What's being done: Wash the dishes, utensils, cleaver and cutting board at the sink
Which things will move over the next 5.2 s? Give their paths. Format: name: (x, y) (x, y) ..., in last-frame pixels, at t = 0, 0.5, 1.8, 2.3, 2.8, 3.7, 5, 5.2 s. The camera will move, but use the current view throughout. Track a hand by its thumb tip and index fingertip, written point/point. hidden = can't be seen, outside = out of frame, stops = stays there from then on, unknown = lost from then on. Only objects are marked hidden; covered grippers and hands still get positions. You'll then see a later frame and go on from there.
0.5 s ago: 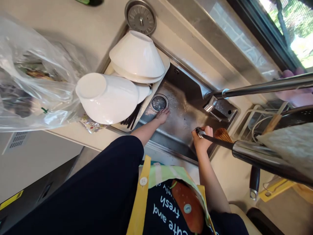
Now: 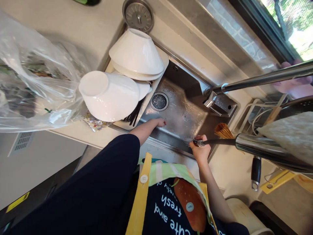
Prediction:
pull-out faucet spray head: (199, 142) (190, 136) (205, 124) (217, 125) (210, 130) (210, 130) hidden hidden
left hand: (163, 126)/(166, 126) (164, 114)/(168, 110) unknown
right hand: (192, 142)/(196, 140) (184, 133)/(188, 132) (200, 128)/(205, 127) (210, 126)/(214, 128) (222, 128)/(221, 120) (213, 115)/(212, 119) (162, 140)/(161, 136) (112, 157)/(111, 151)

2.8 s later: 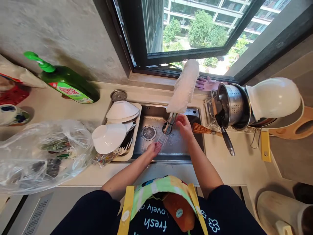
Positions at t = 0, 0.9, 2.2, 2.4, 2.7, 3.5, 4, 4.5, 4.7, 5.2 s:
left hand: (157, 143)/(159, 141) (155, 140)/(158, 139) (132, 171)/(137, 161) (44, 217)/(43, 204) outside outside unknown
right hand: (174, 122)/(177, 119) (177, 120)/(180, 123) (154, 155)/(153, 153) (116, 182)/(115, 179) outside outside outside outside outside outside

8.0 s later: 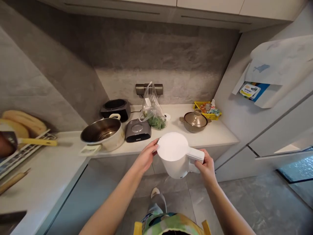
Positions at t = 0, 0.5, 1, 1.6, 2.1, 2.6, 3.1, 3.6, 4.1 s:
white electric kettle: (175, 154) (178, 103) (168, 103) (166, 103) (168, 107) (170, 106) (173, 105) hidden hidden
clear plastic bag of leafy greens: (154, 113) (154, 110) (148, 111) (147, 112) (149, 111) (153, 115) stops
left hand: (158, 145)/(162, 139) (165, 119)/(163, 116) (151, 110)/(149, 109) (149, 115)/(146, 114) (156, 115)/(156, 110) (170, 102)/(168, 101) unknown
right hand: (195, 162)/(195, 159) (182, 107)/(183, 106) (172, 107)/(173, 107) (169, 108)/(170, 107) (174, 112)/(176, 111) (170, 113)/(172, 113) (171, 110)/(174, 110) unknown

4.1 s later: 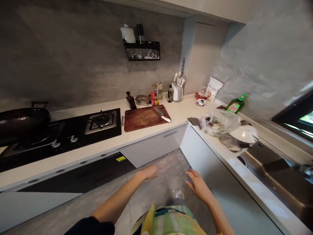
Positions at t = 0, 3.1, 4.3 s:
white-handled cleaver: (161, 114) (288, 227) outside
dark wooden cutting board: (145, 117) (234, 174) outside
right hand: (190, 180)/(186, 172) outside outside

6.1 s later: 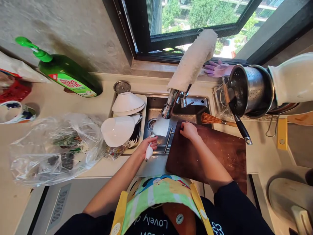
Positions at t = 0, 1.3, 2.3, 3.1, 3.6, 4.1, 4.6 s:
white-handled cleaver: (158, 131) hidden (158, 131) (159, 127) (157, 136) (154, 133) (152, 134)
clear plastic bag of food scraps: (58, 148) (58, 148) (58, 148) (58, 148) (58, 148) (67, 145) (68, 145)
right hand: (181, 128)/(181, 127) (122, 139)/(113, 138) (190, 106)/(188, 107) (167, 133)/(168, 137) (152, 149)/(156, 149) (148, 150)/(154, 150) (146, 151)/(153, 150)

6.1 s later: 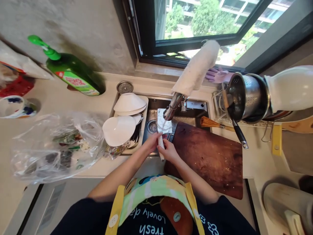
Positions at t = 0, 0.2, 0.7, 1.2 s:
white cleaning cloth: (197, 68) (197, 68) (199, 70) (190, 125)
left hand: (165, 132)/(163, 132) (166, 139)/(164, 135) (163, 138)/(161, 136) (160, 136)/(156, 136)
right hand: (157, 146)/(158, 145) (159, 145)/(162, 146) (207, 68)/(205, 66) (184, 120)/(184, 117)

